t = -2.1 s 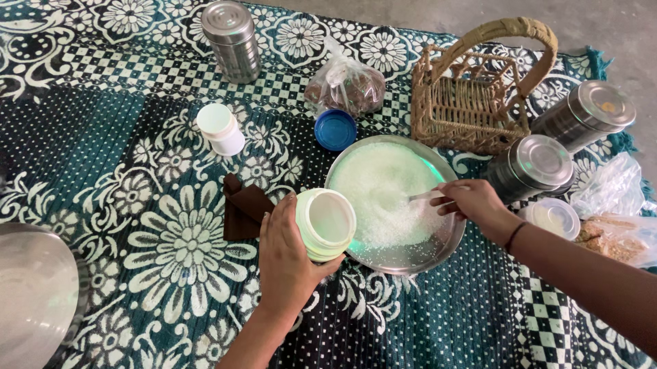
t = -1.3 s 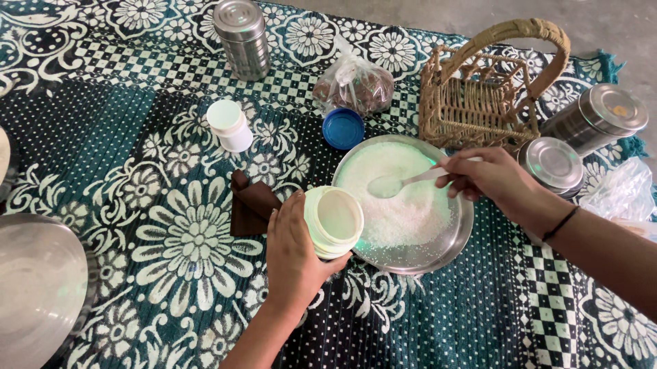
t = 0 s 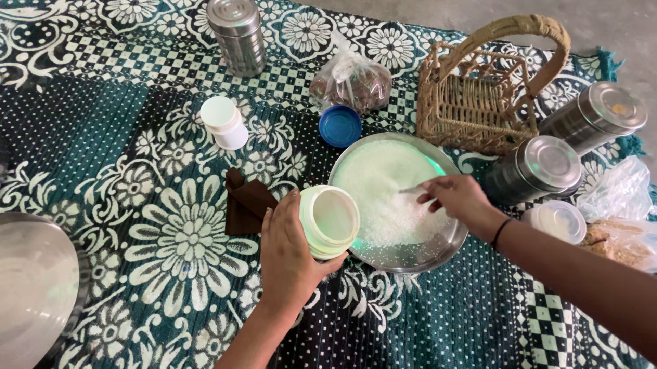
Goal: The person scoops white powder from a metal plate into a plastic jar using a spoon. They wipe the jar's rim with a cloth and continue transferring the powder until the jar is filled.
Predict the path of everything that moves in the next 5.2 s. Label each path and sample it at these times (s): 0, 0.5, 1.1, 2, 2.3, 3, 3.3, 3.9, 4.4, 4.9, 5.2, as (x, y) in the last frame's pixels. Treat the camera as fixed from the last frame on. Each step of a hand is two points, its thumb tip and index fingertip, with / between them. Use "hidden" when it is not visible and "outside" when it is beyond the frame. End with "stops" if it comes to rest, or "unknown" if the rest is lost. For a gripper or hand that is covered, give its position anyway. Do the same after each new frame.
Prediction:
metal spoon: (413, 190) (411, 194) (398, 188) (446, 154) (430, 174) (415, 191) (427, 186) (388, 179) (363, 189) (420, 161) (403, 187)
right hand: (430, 187)/(422, 189) (447, 188)/(436, 190) (442, 172)/(428, 181) (471, 150)/(470, 154) (453, 172)/(448, 174) (452, 184)/(443, 190) (461, 176)/(453, 182) (429, 165)/(418, 172) (394, 191)/(384, 182) (443, 162)/(440, 163) (420, 185)/(415, 190)

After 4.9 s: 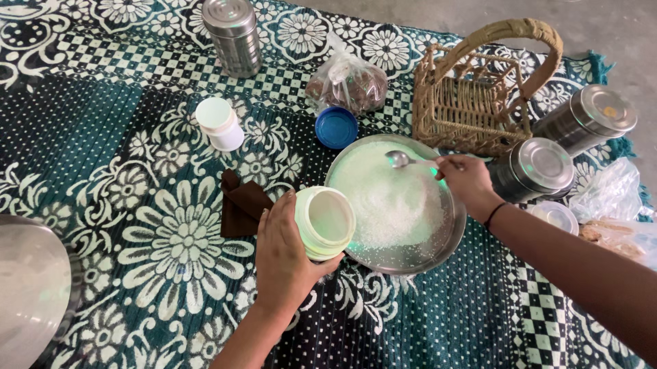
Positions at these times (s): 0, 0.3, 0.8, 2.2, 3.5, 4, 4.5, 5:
metal spoon: (417, 162) (400, 188) (406, 186) (411, 198) (392, 187) (351, 201) (420, 246) (396, 218)
right hand: (440, 163)/(437, 163) (417, 186)/(412, 190) (442, 181)/(432, 185) (434, 196)/(427, 198) (430, 170)/(419, 180) (388, 207)/(374, 204) (452, 231)/(448, 243) (415, 208)/(413, 220)

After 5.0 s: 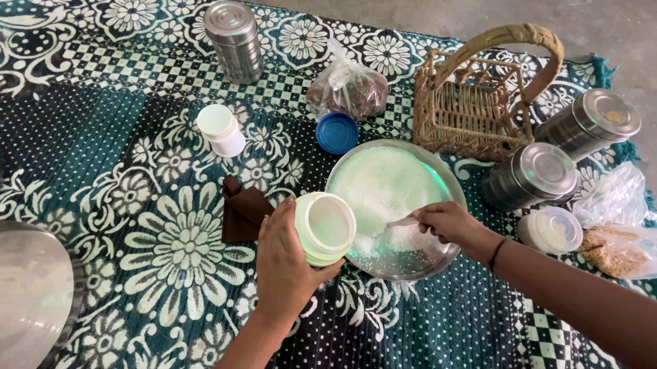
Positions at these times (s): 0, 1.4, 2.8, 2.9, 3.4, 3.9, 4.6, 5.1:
metal spoon: (398, 223) (365, 199) (411, 203) (401, 198) (336, 206) (437, 259) (410, 205) (418, 196)
right hand: (417, 214)/(415, 226) (400, 204)/(390, 199) (451, 189)/(436, 195) (444, 179)/(433, 191) (377, 209)/(361, 205) (462, 237)/(471, 253) (439, 195)/(430, 199) (455, 181)/(446, 190)

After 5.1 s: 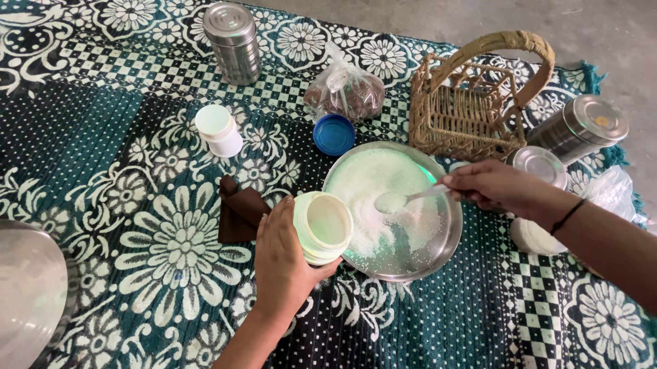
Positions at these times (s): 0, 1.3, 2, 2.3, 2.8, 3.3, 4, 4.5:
metal spoon: (415, 196) (441, 234) (409, 204) (414, 189) (344, 196) (389, 190) (377, 225) (394, 187)
right hand: (452, 181)/(443, 190) (466, 211)/(480, 228) (434, 186)/(442, 199) (445, 169)/(447, 184) (360, 180)/(355, 184) (432, 181)/(421, 187) (396, 218)/(400, 233) (430, 180)/(421, 187)

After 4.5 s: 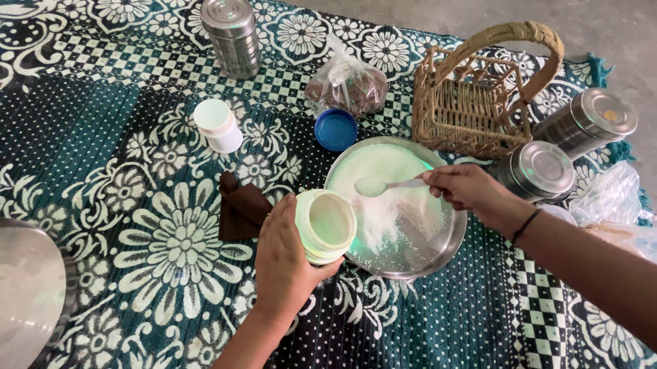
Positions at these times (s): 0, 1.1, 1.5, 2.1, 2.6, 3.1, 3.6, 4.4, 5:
metal spoon: (394, 184) (395, 224) (387, 234) (401, 207) (374, 189) (368, 185) (404, 255) (403, 197) (340, 208)
right hand: (431, 177)/(422, 184) (431, 214)/(422, 219) (411, 225)/(414, 240) (433, 200)/(425, 203) (412, 177)/(402, 184) (407, 179)/(398, 174) (432, 234)/(435, 248) (436, 186)/(426, 190) (372, 207)/(364, 204)

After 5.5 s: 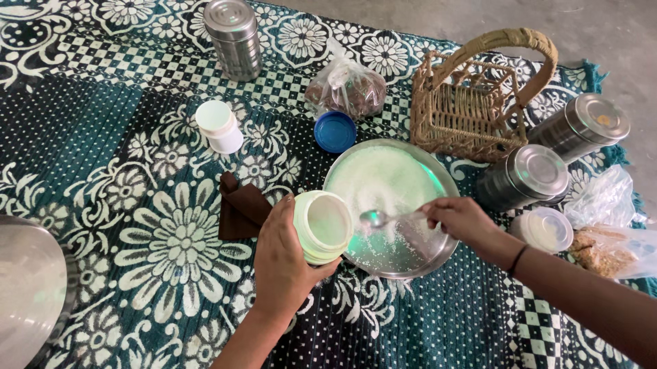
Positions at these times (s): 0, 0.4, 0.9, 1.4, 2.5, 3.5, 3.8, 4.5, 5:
metal spoon: (394, 217) (377, 239) (382, 215) (397, 195) (388, 243) (382, 213) (388, 203) (353, 220) (395, 238)
right hand: (429, 213)/(420, 214) (407, 229)/(400, 235) (415, 211)/(406, 216) (440, 184)/(424, 190) (423, 233)/(414, 237) (407, 219)/(402, 222) (420, 208)/(415, 213) (399, 218)/(385, 212) (420, 233)/(426, 239)

